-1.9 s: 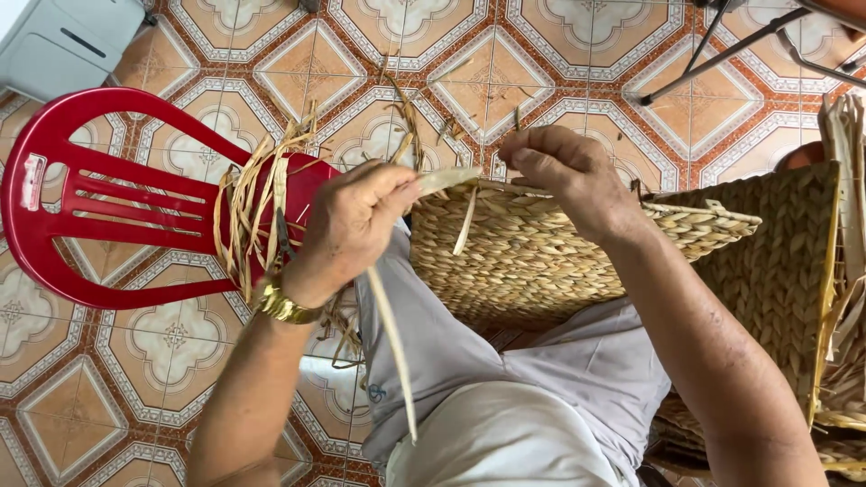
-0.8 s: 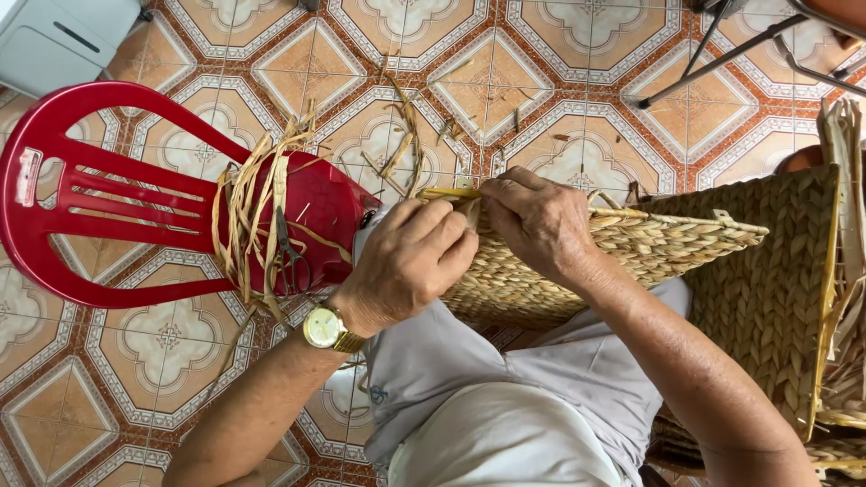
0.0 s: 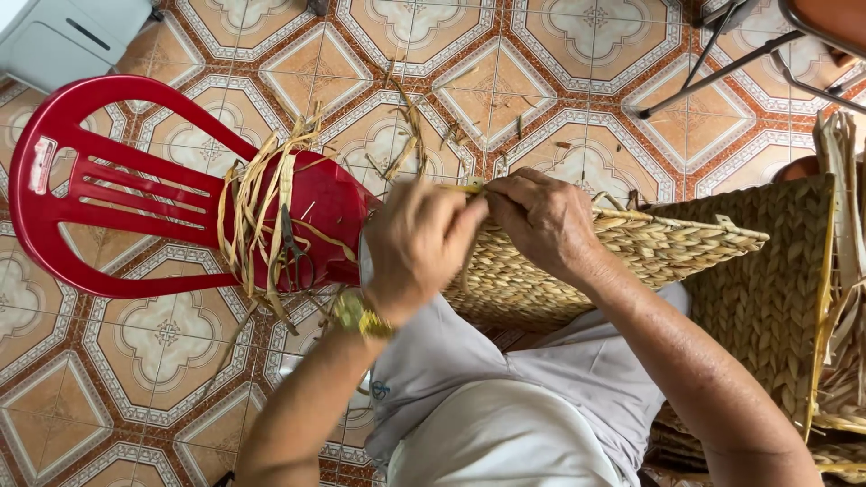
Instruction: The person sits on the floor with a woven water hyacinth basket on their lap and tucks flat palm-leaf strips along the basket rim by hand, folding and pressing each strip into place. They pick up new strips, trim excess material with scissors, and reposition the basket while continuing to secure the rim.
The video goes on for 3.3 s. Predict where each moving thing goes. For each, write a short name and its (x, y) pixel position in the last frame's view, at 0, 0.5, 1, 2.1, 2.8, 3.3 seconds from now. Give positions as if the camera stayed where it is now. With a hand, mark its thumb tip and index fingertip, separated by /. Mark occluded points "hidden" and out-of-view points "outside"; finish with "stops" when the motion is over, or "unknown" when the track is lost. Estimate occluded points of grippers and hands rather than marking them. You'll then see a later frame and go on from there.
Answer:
long pale leaf strip: (474, 193) (438, 191) (431, 308) (469, 213) stops
left hand: (485, 206)/(460, 203) (412, 183)/(414, 180) (456, 232)/(466, 209) (463, 228)/(459, 214) (477, 235)/(464, 228) (476, 235)/(474, 226)
right hand: (493, 199)/(490, 187) (487, 207)/(481, 193) (487, 206)/(483, 193) (500, 229)/(482, 211) stops

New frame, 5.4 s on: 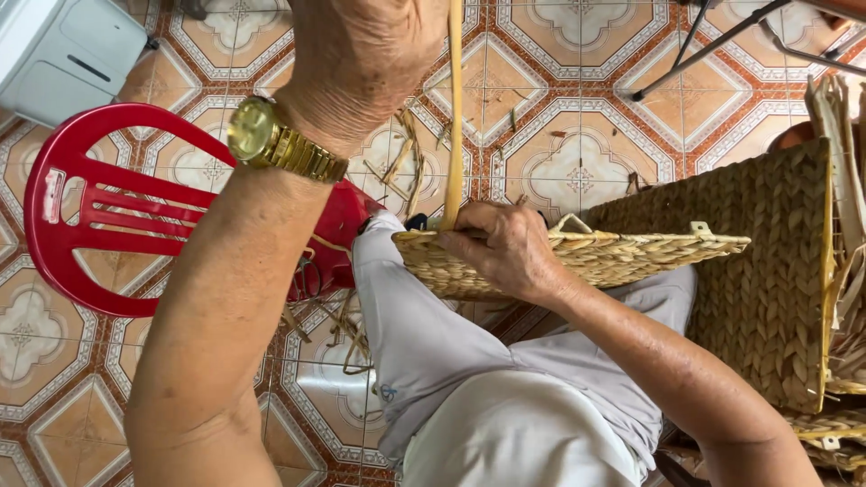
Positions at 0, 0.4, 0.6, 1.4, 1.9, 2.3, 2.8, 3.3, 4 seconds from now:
long pale leaf strip: hidden hidden (473, 143) (501, 154) (468, 153) (418, 311) (432, 330) (423, 306) (430, 291)
right hand: (445, 241)/(453, 232) (464, 225)/(463, 222) (464, 222)/(462, 221) (459, 219)/(463, 220) (452, 219)/(467, 228) (457, 220)/(465, 225) (460, 245)/(456, 225) (463, 239)/(462, 227) (449, 223)/(454, 211)

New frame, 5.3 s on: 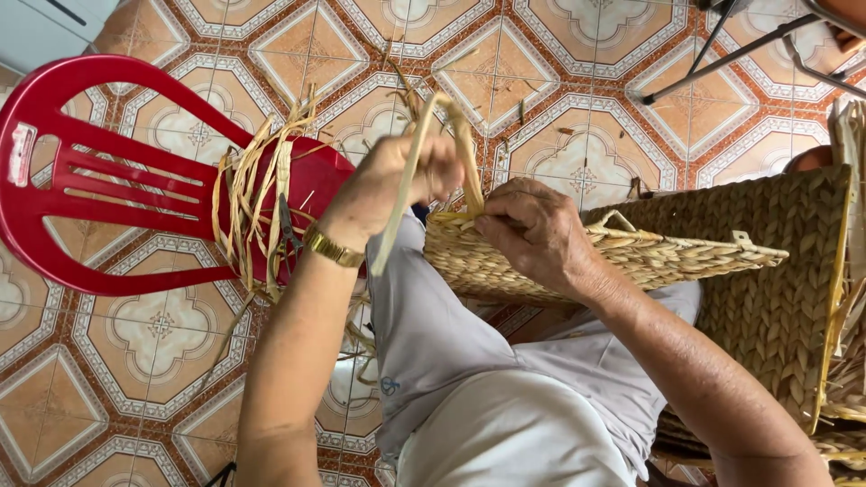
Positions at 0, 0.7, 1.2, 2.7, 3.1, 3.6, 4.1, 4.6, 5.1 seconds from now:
long pale leaf strip: (430, 111) (439, 177) (412, 193) (483, 218) (487, 222) (494, 244) (417, 288) (422, 310) (332, 198)
left hand: (452, 148)/(452, 163) (444, 189)/(448, 194) (474, 213)/(479, 217) (489, 227)/(489, 218) (498, 230)/(491, 227) (511, 246)/(491, 209) (443, 230)/(443, 231) (445, 253)/(441, 267) (353, 201)/(362, 206)
right hand: (482, 225)/(488, 211) (479, 230)/(484, 212) (494, 207)/(473, 198) (509, 212)/(510, 209) (513, 213)/(513, 209) (506, 254)/(507, 245) (488, 240)/(496, 209) (491, 229)/(495, 216) (478, 223)/(475, 208)

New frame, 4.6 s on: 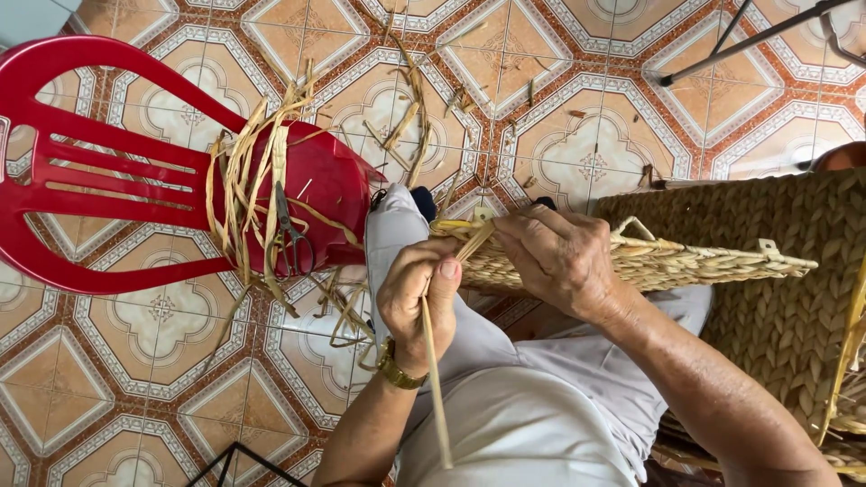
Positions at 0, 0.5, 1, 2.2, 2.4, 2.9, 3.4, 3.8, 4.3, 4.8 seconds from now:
woven water hyacinth panel: (612, 260) (606, 260) (592, 259) (594, 259) (594, 258) (594, 257) (597, 255) (595, 254) (595, 257) (593, 264)
long pale leaf strip: (428, 318) (337, 204) (349, 160) (435, 164) (434, 138) (442, 127) (427, 135) (446, 137) (456, 144) (432, 184)
left hand: (452, 261)/(447, 274) (359, 207)/(368, 211) (314, 135)/(264, 117) (420, 153)/(423, 147) (424, 120)/(427, 119) (439, 126)/(437, 116) (440, 136)/(430, 113) (453, 148)/(445, 125) (461, 169)/(449, 138) (442, 205)/(413, 138)
right hand: (500, 236)/(504, 223) (486, 230)/(483, 215) (489, 214)/(481, 201) (468, 220)/(469, 202) (463, 216)/(477, 202) (464, 214)/(476, 196) (464, 211)/(480, 200) (460, 211)/(483, 166) (464, 224)/(489, 188) (498, 211)/(483, 197)

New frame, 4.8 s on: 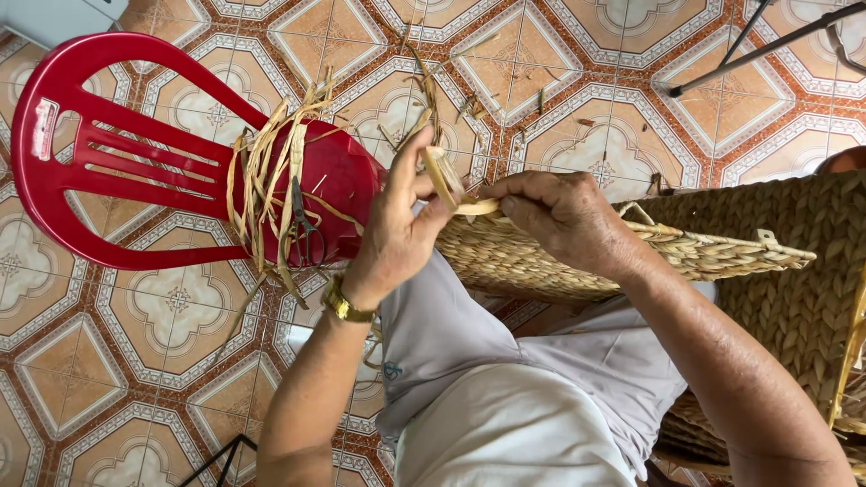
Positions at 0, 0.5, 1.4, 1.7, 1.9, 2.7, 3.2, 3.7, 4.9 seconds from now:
long pale leaf strip: (441, 176) (439, 171) (474, 254) (470, 236) (465, 242) (468, 254) (473, 273) (467, 265) (481, 141)
left hand: (451, 197)/(424, 130) (471, 220)/(465, 199) (494, 290)/(478, 272) (477, 243)/(474, 249) (470, 251)/(469, 255) (473, 260)/(475, 264) (477, 283)/(478, 290) (470, 271)/(470, 278) (408, 223)/(407, 160)
right hand: (505, 205)/(491, 191) (500, 199)/(498, 192) (491, 202)/(490, 194) (489, 206)/(489, 197) (488, 226)/(490, 211) (489, 232)/(493, 212) (499, 232)/(509, 209) (517, 233)/(521, 207) (480, 220)/(478, 195)

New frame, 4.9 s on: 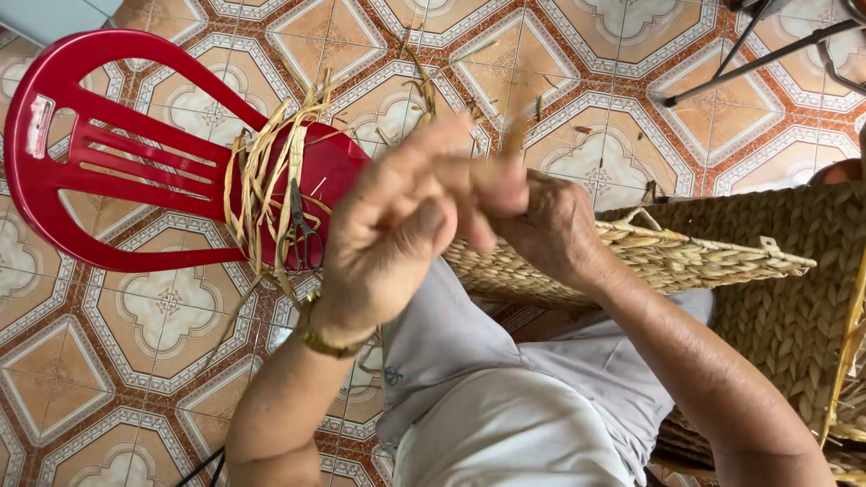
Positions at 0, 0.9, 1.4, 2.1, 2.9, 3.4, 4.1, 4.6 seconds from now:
long pale leaf strip: (514, 142) (479, 129) (463, 121) (476, 133) (493, 136) (440, 292) (415, 264) (456, 296)
left hand: (436, 220)/(443, 158) (469, 120)/(465, 122) (458, 108)/(462, 113) (471, 131)/(470, 134) (463, 217)/(461, 207) (400, 394)/(398, 372) (436, 241)/(440, 250) (446, 291)/(473, 282)
right hand: (489, 222)/(488, 198) (473, 219)/(487, 208) (465, 219)/(484, 202) (472, 219)/(485, 198) (482, 195)/(477, 195) (480, 200)/(483, 191) (484, 223)/(483, 207) (489, 220)/(486, 203)

